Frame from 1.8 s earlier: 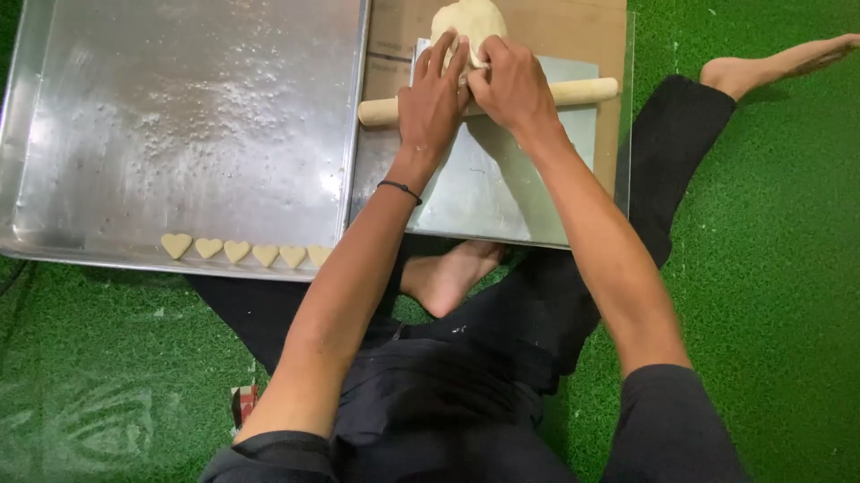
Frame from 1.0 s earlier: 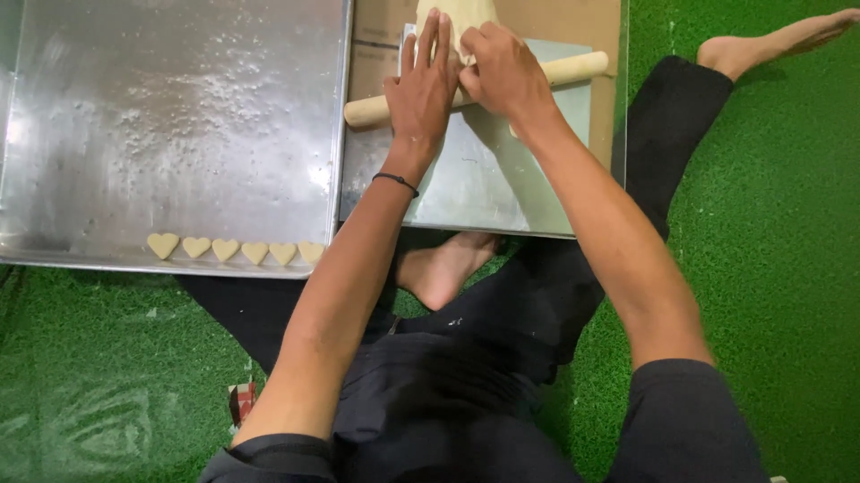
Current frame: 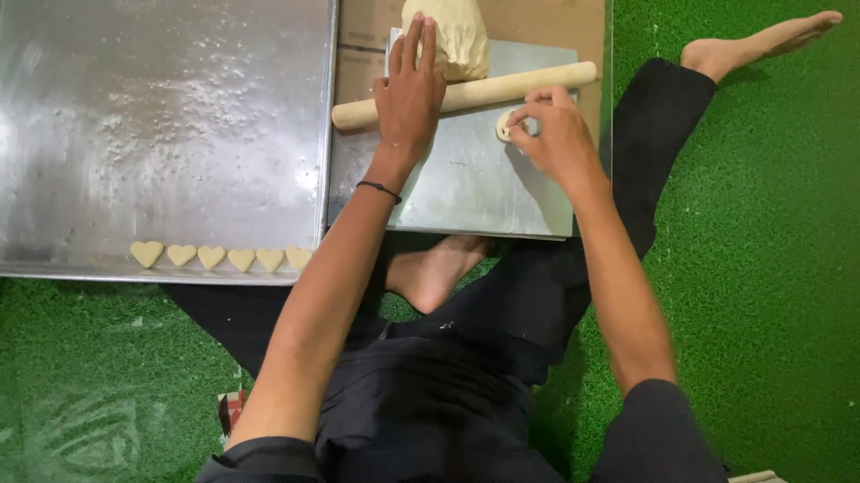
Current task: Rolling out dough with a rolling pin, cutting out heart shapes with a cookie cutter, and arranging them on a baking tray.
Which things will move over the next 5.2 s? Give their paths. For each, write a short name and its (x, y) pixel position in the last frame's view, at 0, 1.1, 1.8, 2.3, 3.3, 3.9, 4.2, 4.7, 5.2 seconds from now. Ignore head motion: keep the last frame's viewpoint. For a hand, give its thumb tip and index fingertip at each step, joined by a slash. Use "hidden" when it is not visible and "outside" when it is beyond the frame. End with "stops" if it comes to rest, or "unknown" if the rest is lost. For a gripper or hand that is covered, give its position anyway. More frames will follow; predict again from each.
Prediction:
small piece of dough: (508, 126) (446, 215) (421, 210) (405, 207) (399, 205) (428, 210) (427, 215) (450, 223) (433, 236)
left hand: (433, 72)/(426, 20) (441, 217)/(454, 195) (396, 204)/(411, 220) (408, 217)/(417, 181) (404, 210)/(394, 174) (428, 221)/(430, 185) (427, 220)/(426, 202) (436, 236)/(448, 204) (442, 239)/(435, 224)
right hand: (516, 132)/(513, 129) (458, 212)/(449, 213) (529, 67)/(534, 42) (456, 78)/(463, 55) (489, 55)/(481, 49) (437, 213)/(435, 203) (428, 228)/(442, 206) (456, 221)/(459, 214) (440, 246)/(439, 225)

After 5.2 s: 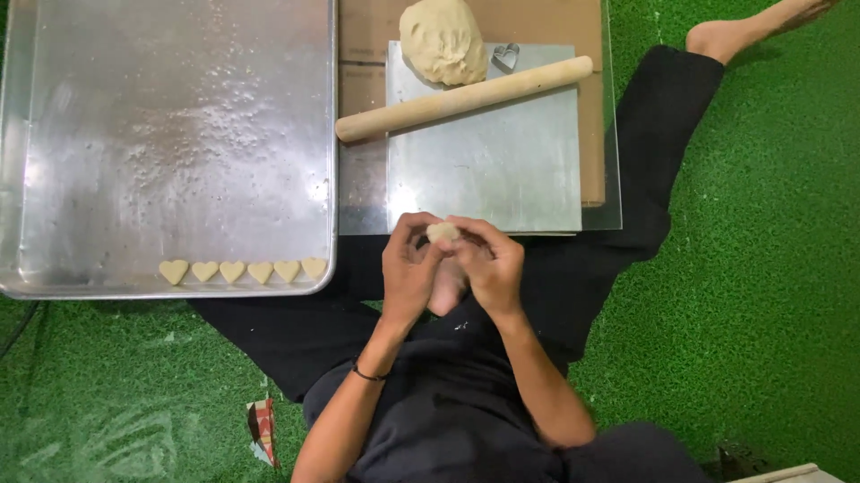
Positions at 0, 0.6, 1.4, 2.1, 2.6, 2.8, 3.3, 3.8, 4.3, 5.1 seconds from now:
small piece of dough: (442, 232) (449, 244) (451, 237) (450, 250) (455, 257) (455, 256) (436, 254) (440, 258) (431, 259) (405, 231)
left hand: (451, 235)/(444, 220) (440, 231)/(438, 209) (434, 242)/(438, 230) (445, 242)/(445, 244) (449, 257)/(453, 238) (457, 269)/(455, 237) (453, 252)/(442, 242) (421, 242)/(433, 257) (413, 232)/(423, 230) (393, 238)/(406, 214)
right hand: (450, 241)/(448, 221) (450, 254)/(463, 250) (465, 234)/(471, 222) (466, 241)/(454, 239) (461, 255)/(460, 238) (460, 248)/(465, 240) (456, 252)/(449, 244) (451, 253)/(446, 249) (435, 259)/(443, 241) (418, 241)/(408, 226)

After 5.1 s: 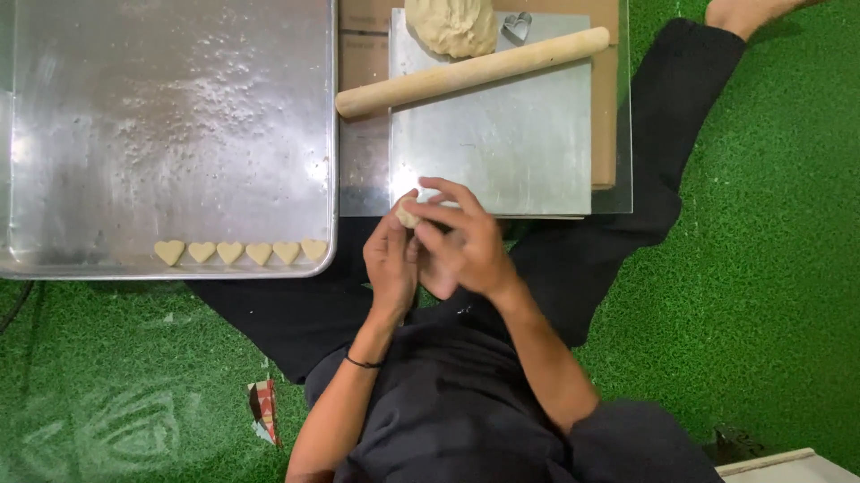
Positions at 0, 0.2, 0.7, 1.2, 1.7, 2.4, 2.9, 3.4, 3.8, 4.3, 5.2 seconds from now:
small piece of dough: (408, 212) (394, 204) (399, 205) (399, 204) (409, 208) (414, 220) (414, 229) (412, 249) (432, 241) (413, 235) (426, 235)
left hand: (396, 220)/(409, 194) (380, 214)/(393, 187) (388, 212)/(397, 186) (389, 214)/(397, 186) (397, 218)/(391, 186) (417, 227)/(414, 197) (424, 236)/(420, 219) (392, 237)/(406, 190) (441, 257)/(433, 218) (424, 238)/(429, 222) (411, 239)/(420, 196)
right hand: (422, 224)/(411, 207) (461, 100)/(465, 81) (468, 29)/(473, 29) (485, 6)/(476, 13) (429, 200)/(443, 167) (440, 223)/(451, 187) (424, 237)/(424, 218) (413, 267)/(415, 257) (439, 238)/(440, 225) (427, 253)/(429, 231) (436, 237)/(443, 222)

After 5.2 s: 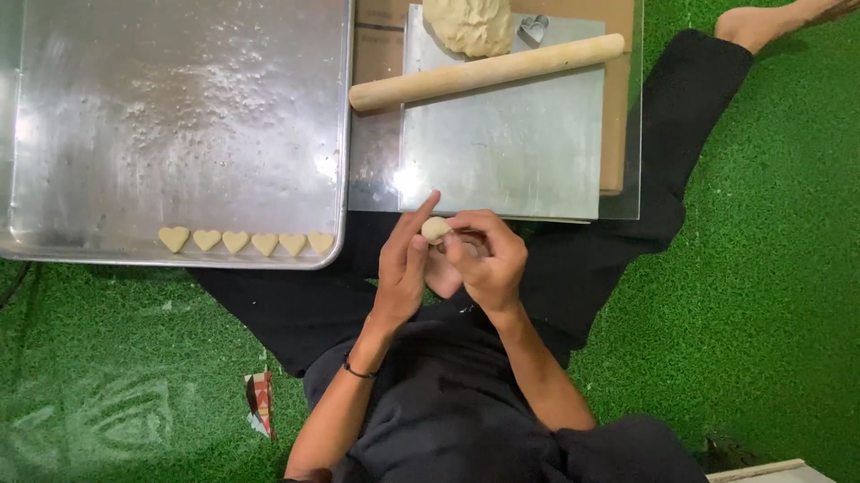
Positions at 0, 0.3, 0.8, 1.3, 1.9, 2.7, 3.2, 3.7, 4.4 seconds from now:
small piece of dough: (434, 229) (429, 226) (419, 238) (433, 239) (424, 238) (426, 230) (432, 231) (421, 231) (398, 262)
left hand: (420, 233)/(430, 190) (437, 235)/(432, 205) (424, 232)/(419, 214) (445, 249)/(440, 222) (434, 239)/(424, 205) (432, 238)/(434, 233) (427, 238)/(435, 218) (432, 236)/(416, 239) (356, 224)/(419, 196)
right hand: (444, 232)/(451, 218) (437, 241)/(441, 227) (430, 251)/(427, 236) (442, 246)/(447, 232) (431, 253)/(433, 243) (439, 240)/(436, 235) (442, 236)/(444, 228) (432, 239)/(431, 228) (398, 282)/(399, 267)

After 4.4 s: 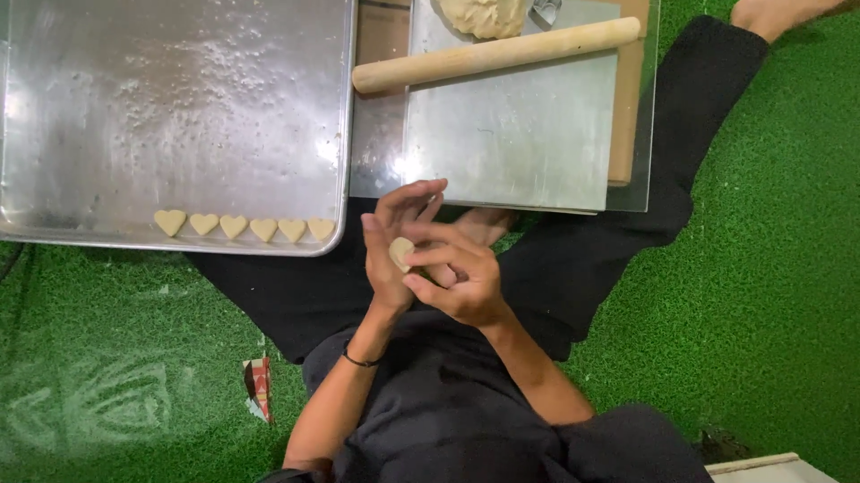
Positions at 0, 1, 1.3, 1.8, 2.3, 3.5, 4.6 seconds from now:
left hand: (359, 214)/(424, 186) (442, 236)/(429, 173) (418, 258)/(474, 183) (399, 272)/(453, 169) (371, 258)/(426, 157) (375, 230)/(436, 148) (413, 229)/(467, 173)
right hand: (401, 274)/(403, 259) (440, 262)/(454, 188) (426, 359)/(394, 257) (434, 377)/(414, 270) (430, 368)/(440, 257) (426, 369)/(402, 259) (450, 382)/(424, 243)

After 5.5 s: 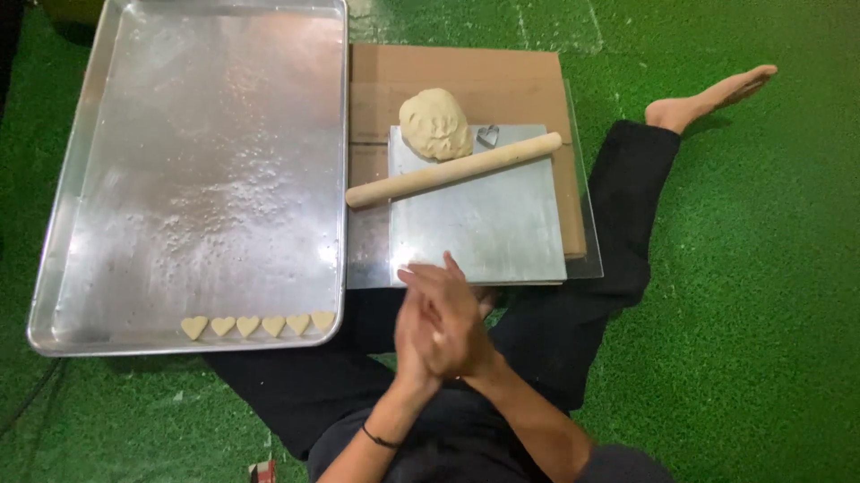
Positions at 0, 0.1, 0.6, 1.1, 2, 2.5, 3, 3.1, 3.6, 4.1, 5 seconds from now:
wooden rolling pin: (454, 169) (454, 169) (454, 169) (454, 169) (454, 169) (454, 169) (454, 169) (454, 169) (454, 169) (454, 169) (489, 230)
small piece of dough: hidden hidden (442, 287) (443, 287) (436, 285) (438, 295) (444, 293) (448, 291) (449, 292) (477, 247) (477, 247)
left hand: (416, 292)/(446, 289) (382, 281)/(401, 264) (446, 297)/(451, 273) (446, 294)/(447, 281) (436, 293)/(443, 279) (445, 300)/(439, 269) (449, 305)/(440, 276) (448, 301)/(446, 278) (451, 299)/(450, 281) (420, 217)/(421, 193) (435, 257)/(439, 227)
right hand: (413, 323)/(402, 278) (402, 320)/(395, 297) (448, 294)/(445, 278) (451, 295)/(450, 280) (447, 303)/(441, 295) (445, 304)/(445, 289) (450, 301)/(452, 288) (456, 298)/(455, 286) (457, 298)/(455, 287) (478, 258)/(487, 225) (550, 197)/(549, 186)

